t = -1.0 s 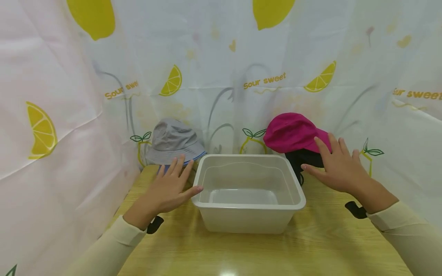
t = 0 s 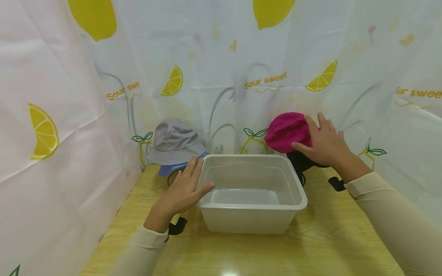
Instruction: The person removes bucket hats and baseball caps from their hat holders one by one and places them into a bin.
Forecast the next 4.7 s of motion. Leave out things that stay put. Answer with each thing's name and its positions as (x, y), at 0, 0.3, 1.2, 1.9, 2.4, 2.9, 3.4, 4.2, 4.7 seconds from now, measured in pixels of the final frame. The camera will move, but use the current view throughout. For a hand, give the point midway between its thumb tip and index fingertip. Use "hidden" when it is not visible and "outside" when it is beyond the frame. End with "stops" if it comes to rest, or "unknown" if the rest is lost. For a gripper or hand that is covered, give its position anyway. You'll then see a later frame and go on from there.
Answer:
magenta baseball cap: (289, 133) (289, 133) (288, 131) (287, 131) (289, 129) (290, 123) (291, 118) (290, 116) (278, 120)
right hand: (296, 129) (292, 126) (286, 123) (288, 125) (294, 120) (297, 112) (299, 104) (295, 99) (283, 105)

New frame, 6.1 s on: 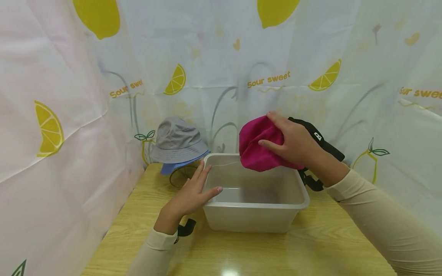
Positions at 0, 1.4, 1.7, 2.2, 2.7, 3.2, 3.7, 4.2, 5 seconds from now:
magenta baseball cap: (261, 144) (247, 169) (245, 174) (243, 178) (242, 182) (240, 185) (238, 186) (237, 188) (237, 192)
right hand: (261, 128) (242, 155) (240, 161) (238, 168) (238, 173) (237, 176) (235, 180) (235, 186) (238, 197)

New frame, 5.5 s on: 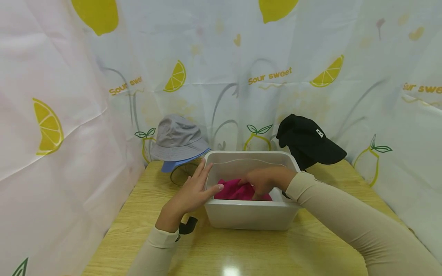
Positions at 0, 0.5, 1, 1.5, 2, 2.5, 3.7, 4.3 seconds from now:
black baseball cap with white B logo: (306, 136) (306, 136) (306, 136) (306, 136) (306, 136) (306, 136) (298, 132) (298, 132)
right hand: (241, 197) (240, 197) (241, 193) (244, 187) (247, 173) (257, 148) (292, 126) (298, 127)

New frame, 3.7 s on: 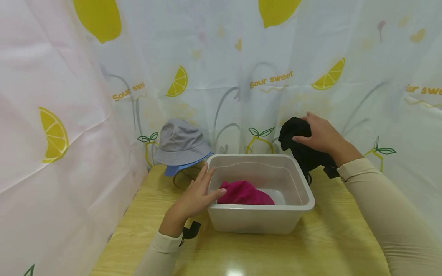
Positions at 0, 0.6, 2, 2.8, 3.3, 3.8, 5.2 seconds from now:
right hand: (294, 129) (300, 130) (302, 129) (297, 127) (298, 127) (300, 126) (303, 122)

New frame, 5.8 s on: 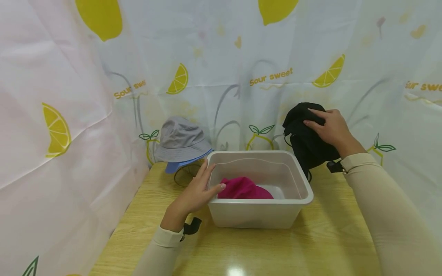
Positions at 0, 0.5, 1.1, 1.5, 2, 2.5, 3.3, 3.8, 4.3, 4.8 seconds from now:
black baseball cap with white B logo: (306, 124) (308, 119) (309, 114) (312, 110) (315, 108) (311, 107) (296, 109) (291, 114) (287, 120) (286, 122)
right hand: (304, 116) (306, 111) (308, 106) (310, 100) (314, 95) (310, 95) (294, 99) (289, 105) (284, 111) (284, 114)

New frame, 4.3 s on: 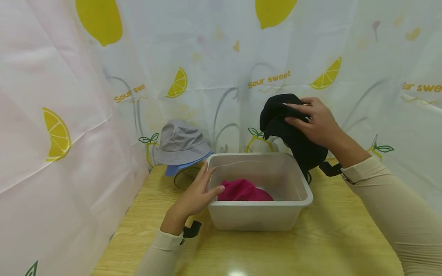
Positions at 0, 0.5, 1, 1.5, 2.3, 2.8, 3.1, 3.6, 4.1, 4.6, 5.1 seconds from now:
black baseball cap with white B logo: (285, 121) (284, 124) (283, 131) (280, 137) (272, 148) (267, 155) (263, 159) (256, 164) (252, 169) (250, 173) (245, 177)
right hand: (282, 113) (282, 116) (280, 123) (276, 130) (268, 140) (262, 145) (257, 149) (249, 155) (244, 158) (243, 161) (241, 168)

